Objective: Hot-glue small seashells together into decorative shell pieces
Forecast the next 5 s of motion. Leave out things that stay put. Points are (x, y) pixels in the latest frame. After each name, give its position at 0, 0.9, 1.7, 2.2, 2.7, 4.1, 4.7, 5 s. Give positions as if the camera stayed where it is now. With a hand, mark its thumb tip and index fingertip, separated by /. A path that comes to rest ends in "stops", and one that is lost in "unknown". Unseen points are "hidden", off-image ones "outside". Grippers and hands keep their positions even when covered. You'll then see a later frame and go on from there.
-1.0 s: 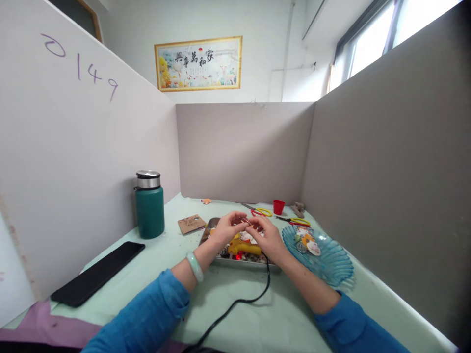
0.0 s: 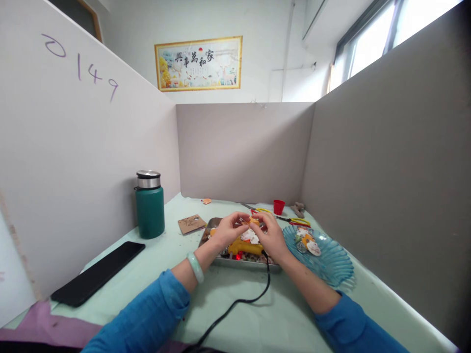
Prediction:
orange seashell piece: (252, 222) (254, 228) (252, 232) (251, 232) (248, 228) (229, 217) (237, 226) (234, 220)
yellow hot glue gun: (246, 247) (246, 247) (246, 247) (246, 247) (246, 247) (262, 214) stops
left hand: (250, 226)/(248, 219) (249, 227)/(247, 217) (251, 225)/(249, 226) (251, 226)/(254, 226) (249, 221)/(250, 223) (232, 209)/(231, 210) (240, 219)/(241, 219) (237, 212)/(238, 213)
right hand: (253, 223)/(253, 218) (250, 229)/(248, 225) (252, 224)/(255, 221) (253, 222)/(255, 220) (255, 221)/(256, 229) (254, 222)/(250, 223) unknown

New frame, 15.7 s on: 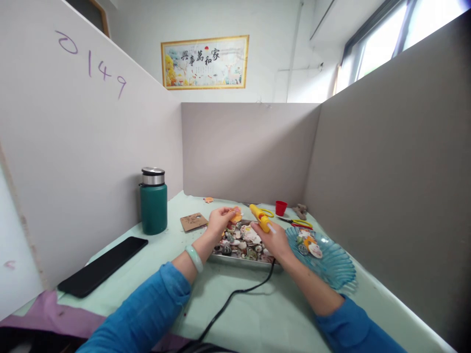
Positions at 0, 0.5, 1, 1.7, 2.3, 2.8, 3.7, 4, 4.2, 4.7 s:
orange seashell piece: (235, 216) (240, 219) (246, 223) (248, 225) (248, 225) (245, 224) (246, 226) stops
yellow hot glue gun: (261, 219) (251, 237) stops
left hand: (238, 212)/(236, 213) (242, 214)/(241, 214) (249, 217)/(246, 218) (249, 221)/(247, 220) (250, 220)/(248, 220) (246, 214)/(247, 220) stops

